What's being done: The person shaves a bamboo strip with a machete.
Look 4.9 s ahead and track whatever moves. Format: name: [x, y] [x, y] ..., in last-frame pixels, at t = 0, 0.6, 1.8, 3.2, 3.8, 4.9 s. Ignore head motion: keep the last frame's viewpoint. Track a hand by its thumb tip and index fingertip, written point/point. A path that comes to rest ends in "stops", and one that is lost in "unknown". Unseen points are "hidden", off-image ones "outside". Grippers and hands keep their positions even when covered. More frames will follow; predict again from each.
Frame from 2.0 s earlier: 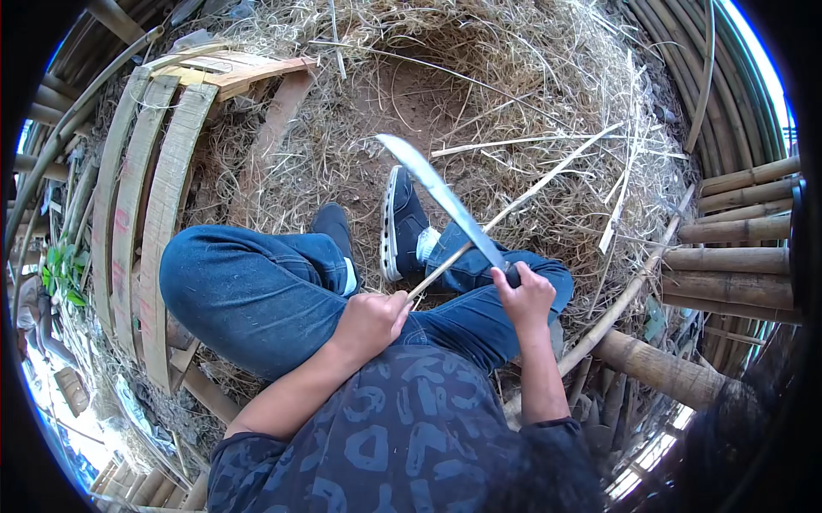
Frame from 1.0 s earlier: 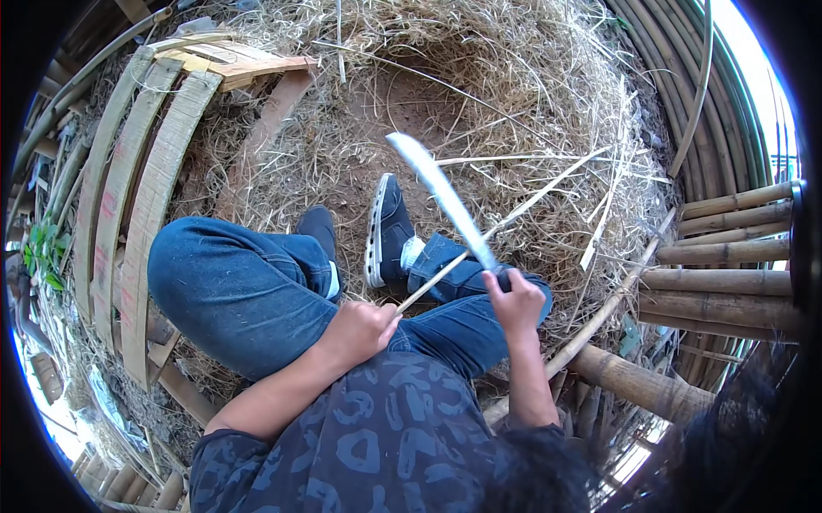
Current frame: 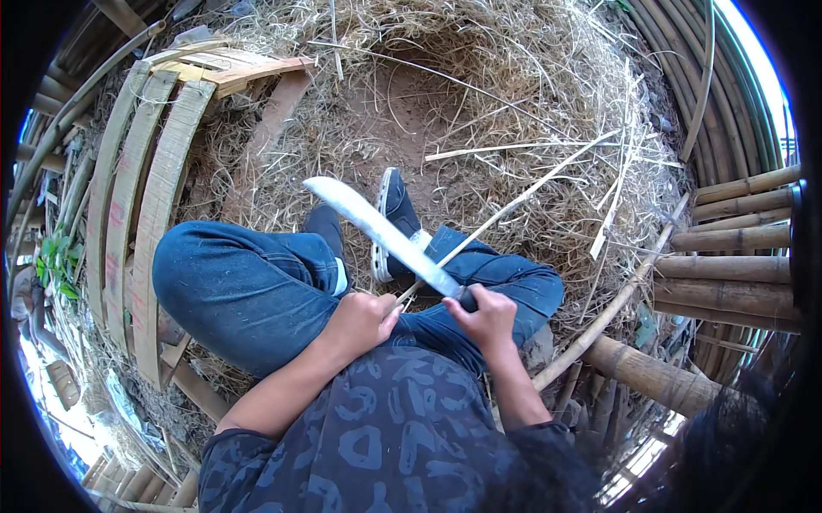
machete with black handle: [392, 239] [530, 183] [504, 196] [340, 234] [338, 243] [349, 240]
left hand: [399, 311]/[389, 311] [401, 310]/[395, 309] [354, 336]/[340, 343] [376, 304]/[377, 312] [377, 306]/[378, 302] [376, 304]/[376, 305]
right hand: [444, 301]/[470, 301] [548, 238]/[561, 259] [537, 261]/[553, 276] [400, 309]/[426, 309] [399, 306]/[433, 313] [408, 301]/[445, 304]

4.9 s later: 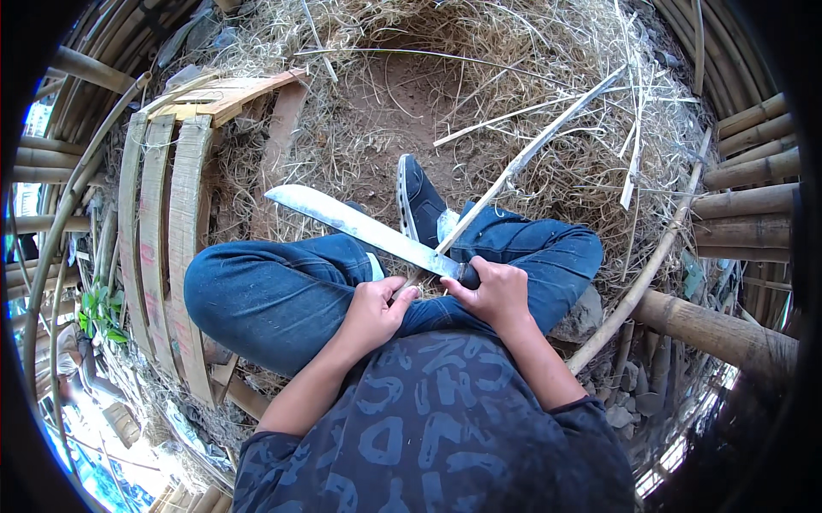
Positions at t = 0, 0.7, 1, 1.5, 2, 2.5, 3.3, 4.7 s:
machete with black handle: [372, 232] [472, 165] [457, 183] [370, 232] [406, 201] [476, 166] [493, 161] [402, 250]
long thin bamboo strip: [505, 177] [501, 182] [512, 178] [515, 183] [513, 182] [516, 184] [524, 178] [516, 194]
left hand: [409, 291]/[410, 291] [413, 295]/[418, 300] [420, 298]/[426, 302] [415, 284]/[416, 309] [416, 282]/[416, 305] [418, 289]/[415, 313] [420, 287]/[419, 308] [439, 289]/[438, 322]
right hand: [441, 282]/[480, 280] [507, 241]/[532, 255] [503, 248]/[526, 261] [442, 286]/[476, 286] [470, 256]/[499, 262] [510, 231]/[534, 247] [519, 234]/[544, 243] [474, 296]/[498, 284]

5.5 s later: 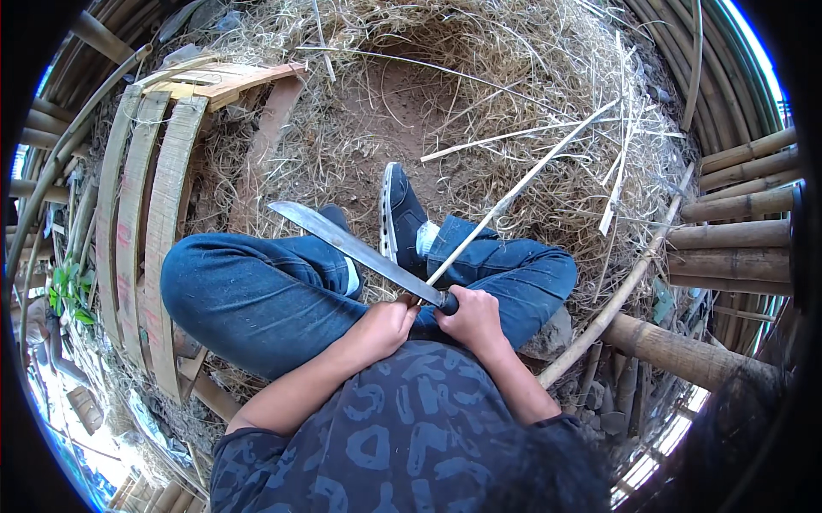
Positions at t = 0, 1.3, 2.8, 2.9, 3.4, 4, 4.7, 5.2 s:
machete with black handle: [363, 254] [444, 222] [404, 210] [401, 214] [416, 211] [452, 186] [457, 196] [477, 179]
long thin bamboo strip: [500, 208] [501, 204] [509, 189] [506, 194] [497, 200] [493, 206] [504, 210] [515, 204]
left hand: [414, 308]/[411, 307] [415, 301]/[405, 304] [407, 292]/[398, 297] [412, 293]/[398, 295] [408, 292]/[393, 294] [411, 300]/[396, 303] [425, 294]/[411, 301] [429, 290]/[417, 299]
right hand: [438, 308]/[452, 304] [507, 283]/[520, 282] [448, 278]/[451, 284] [449, 278]/[457, 283] [461, 270]/[478, 268] [478, 253]/[493, 260] [484, 261]/[504, 269] [492, 254]/[507, 263]

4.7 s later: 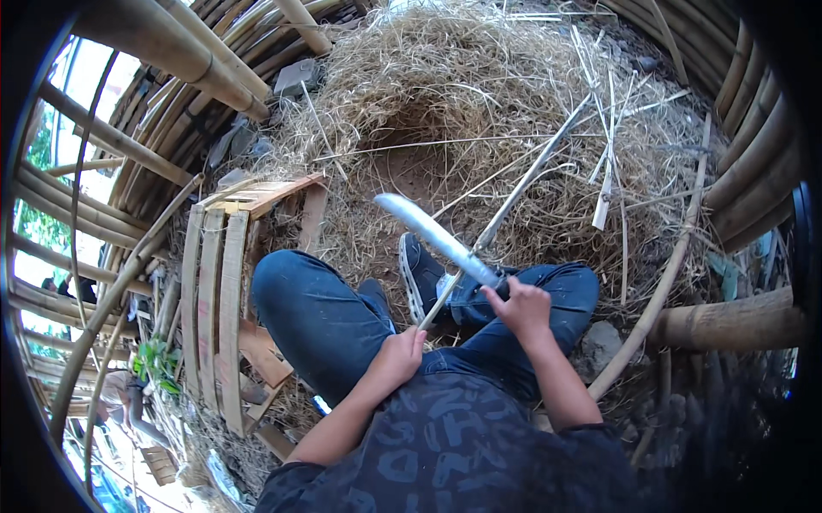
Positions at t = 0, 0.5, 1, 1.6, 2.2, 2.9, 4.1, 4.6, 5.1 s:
machete with black handle: [444, 242] [464, 224] [464, 244] [475, 245] [472, 245] [473, 232] [476, 227] [474, 230] [480, 225]
left hand: [425, 328]/[420, 338] [432, 325]/[428, 336] [440, 320]/[438, 342] [451, 329]/[449, 347] [439, 332]/[437, 342] stops
right hand: [483, 292]/[510, 295] [493, 285]/[516, 290] [491, 311]/[512, 310] [520, 291]/[538, 288] [505, 313]/[516, 303] [506, 305]/[507, 302] [497, 300]/[505, 300] [498, 293]/[509, 288] [503, 296]/[511, 296]

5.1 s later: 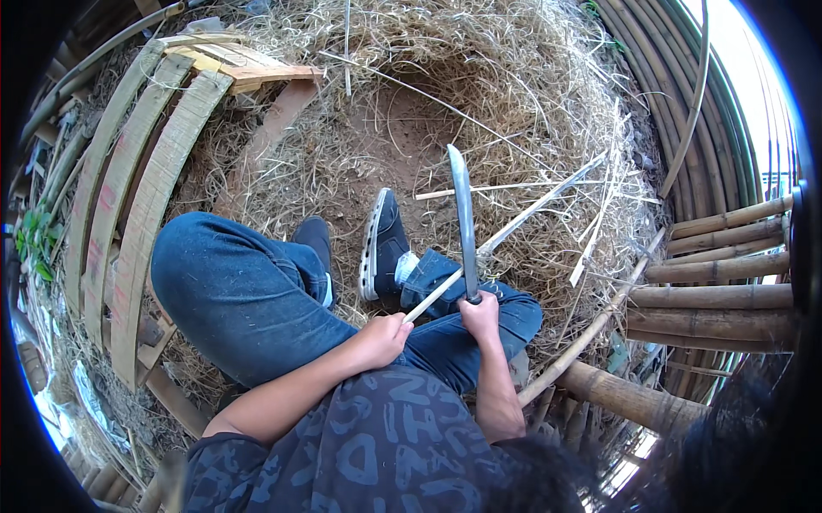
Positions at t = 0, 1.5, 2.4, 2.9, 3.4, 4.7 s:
machete with black handle: [466, 222] [417, 255] [418, 249] [381, 258] [358, 273] [423, 234]
left hand: [411, 323]/[401, 331] [407, 320]/[396, 331] [405, 321]/[395, 326] [405, 330]/[393, 330] [418, 342]/[415, 334] [416, 343]/[397, 341]
right hand: [461, 300]/[465, 301] [458, 316]/[463, 316] [437, 326]/[441, 318] [415, 329]/[427, 322] [413, 334]/[424, 329] [453, 300]/[461, 301]

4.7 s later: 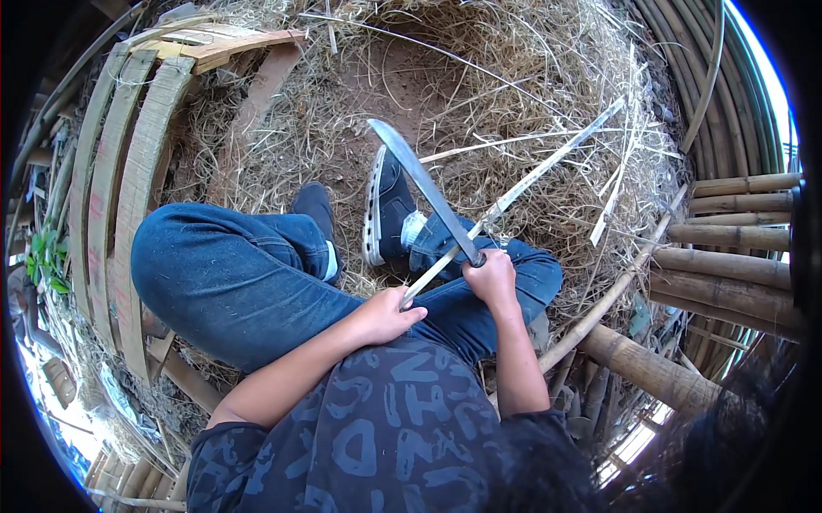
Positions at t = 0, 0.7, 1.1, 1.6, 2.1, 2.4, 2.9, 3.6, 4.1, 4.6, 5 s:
machete with black handle: [430, 191] [381, 225] [372, 236] [371, 241] [373, 239] [375, 240] [452, 209] [385, 231] [456, 204] stops
left hand: [426, 312]/[406, 310] [419, 307]/[398, 311] [413, 307]/[398, 303] [407, 303]/[394, 309] [408, 300]/[395, 309] [409, 300]/[393, 310] [408, 301]/[392, 306] [407, 302]/[390, 308] [411, 303]/[393, 311] [418, 316]/[394, 313] [425, 319]/[402, 321]
right hand: [467, 261]/[475, 262] [436, 293]/[447, 292] [429, 306]/[438, 299] [431, 302]/[442, 300] [438, 298]/[448, 295] [441, 298]/[451, 294] [484, 283]/[494, 282] [446, 292]/[457, 293] [484, 276]/[498, 269] stops

